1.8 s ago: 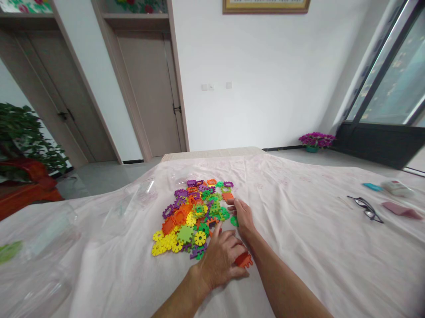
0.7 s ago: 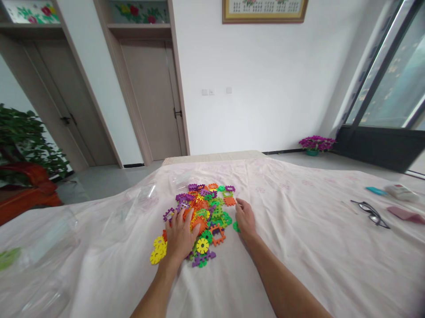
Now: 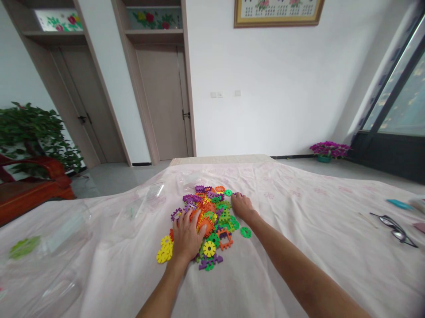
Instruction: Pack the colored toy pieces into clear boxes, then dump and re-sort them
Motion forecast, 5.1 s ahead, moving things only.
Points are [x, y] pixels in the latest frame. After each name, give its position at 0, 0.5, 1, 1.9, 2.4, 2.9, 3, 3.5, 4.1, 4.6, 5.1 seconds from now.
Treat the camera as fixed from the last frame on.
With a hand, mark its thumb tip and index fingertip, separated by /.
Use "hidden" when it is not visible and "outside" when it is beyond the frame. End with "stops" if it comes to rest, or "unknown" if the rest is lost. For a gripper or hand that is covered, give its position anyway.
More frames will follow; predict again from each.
clear box with green label: [131, 216] [131, 216] [131, 216] [131, 216] [131, 216] [123, 216] [121, 215] [101, 223] [97, 228] stops
clear plastic box: [155, 193] [155, 193] [155, 193] [155, 193] [155, 193] [155, 193] [155, 193] [155, 193] [155, 193] [151, 192] [128, 199]
left hand: [203, 225]/[199, 211] [201, 224]/[198, 211] [198, 222]/[196, 212] [194, 223]/[195, 216] [170, 208]/[165, 201] [144, 216]/[132, 211] [143, 216]/[131, 212] [131, 219]/[118, 213] [141, 210]/[140, 203] [150, 204]/[149, 200] [134, 207]/[127, 201]
right hand: [235, 201]/[233, 199] [243, 201]/[240, 200] [219, 192]/[217, 190] [237, 204]/[233, 211] stops

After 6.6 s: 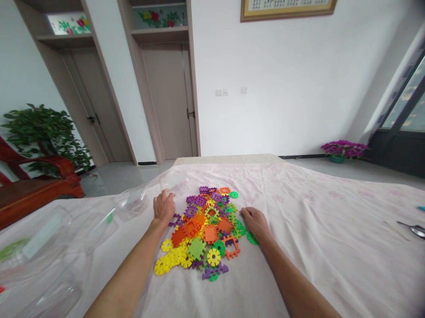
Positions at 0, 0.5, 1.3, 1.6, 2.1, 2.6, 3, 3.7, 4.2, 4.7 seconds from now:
pile of colorful toy pieces: [204, 229] [208, 229] [210, 233] [209, 233] [209, 236] [211, 235] [212, 235] [212, 236] [212, 237] [208, 236]
left hand: [172, 201]/[176, 197] [201, 203]/[203, 203] [190, 209]/[192, 206] [188, 221]/[187, 217] [195, 223]/[195, 222] [201, 214]/[208, 207] [204, 207]/[205, 205] [212, 203]/[216, 200] [209, 210]/[208, 197] [180, 239]/[180, 229]
right hand: [243, 209]/[239, 215] [243, 209]/[240, 217] [243, 208]/[244, 220] [241, 209]/[238, 215] [233, 219]/[229, 217] [239, 215]/[234, 215] [240, 214]/[234, 214] [240, 214]/[234, 213] [242, 214]/[236, 212] [229, 226]/[226, 211]

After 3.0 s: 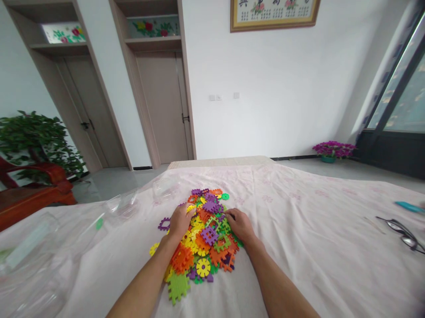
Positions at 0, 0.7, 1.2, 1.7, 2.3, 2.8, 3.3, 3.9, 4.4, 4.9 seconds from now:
pile of colorful toy pieces: [201, 237] [201, 238] [200, 238] [196, 238] [193, 238] [189, 242] [193, 230] [192, 234] [190, 233] [195, 229]
left hand: [194, 209]/[195, 207] [201, 205]/[205, 201] [197, 211]/[197, 199] [169, 241]/[169, 232] [166, 241]/[169, 233] [156, 240]/[161, 229] [148, 240]/[153, 226] [156, 235]/[161, 228] [160, 236]/[163, 228] [163, 237]/[168, 229]
right hand: [228, 215]/[223, 215] [229, 215]/[223, 215] [230, 215]/[226, 213] [216, 227]/[214, 212] [200, 234]/[194, 233] [188, 233]/[189, 210] [173, 280]/[163, 250] [190, 219]/[188, 204] [196, 250]/[189, 220] [201, 248]/[198, 252]

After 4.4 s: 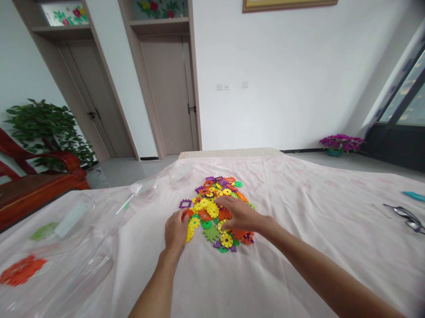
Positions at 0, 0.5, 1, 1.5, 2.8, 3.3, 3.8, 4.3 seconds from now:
left hand: [186, 215]/[187, 210] [188, 217]/[191, 211] [187, 217]/[190, 210] [189, 216]/[191, 210] [188, 210]/[189, 201] [192, 207]/[190, 197] unknown
right hand: [223, 226]/[214, 201] [226, 225]/[223, 229] [219, 195]/[215, 193] [201, 210]/[204, 205] [232, 197]/[228, 197] [244, 199]/[241, 198] stops

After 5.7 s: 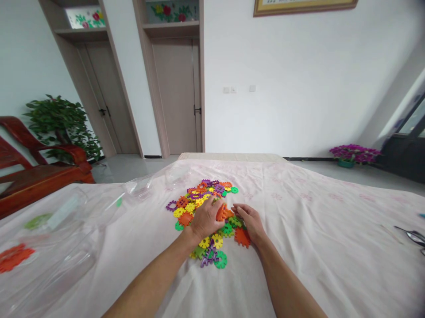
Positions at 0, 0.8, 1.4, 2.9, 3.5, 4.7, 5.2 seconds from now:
left hand: [221, 219]/[225, 203] [209, 265]/[221, 242] [210, 225]/[220, 221] [230, 242]/[232, 223] [235, 255]/[237, 229] [212, 220]/[221, 214] [192, 199]/[200, 186]
right hand: [237, 206]/[233, 206] [237, 207]/[234, 206] [236, 208]/[233, 207] [235, 208]/[223, 209] [238, 205]/[226, 207] [237, 205]/[230, 209] [236, 205]/[229, 210]

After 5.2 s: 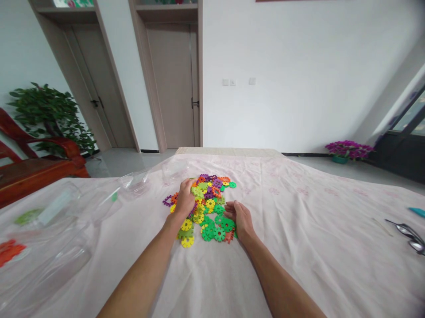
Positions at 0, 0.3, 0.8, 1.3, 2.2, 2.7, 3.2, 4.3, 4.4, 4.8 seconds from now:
left hand: [189, 194]/[197, 181] [204, 208]/[214, 202] [215, 239]/[211, 222] [214, 238]/[210, 226] [201, 210]/[198, 208] [188, 196]/[189, 189] [234, 244]/[232, 224] [229, 225]/[231, 223] [228, 224]/[231, 223] [212, 205]/[215, 198]

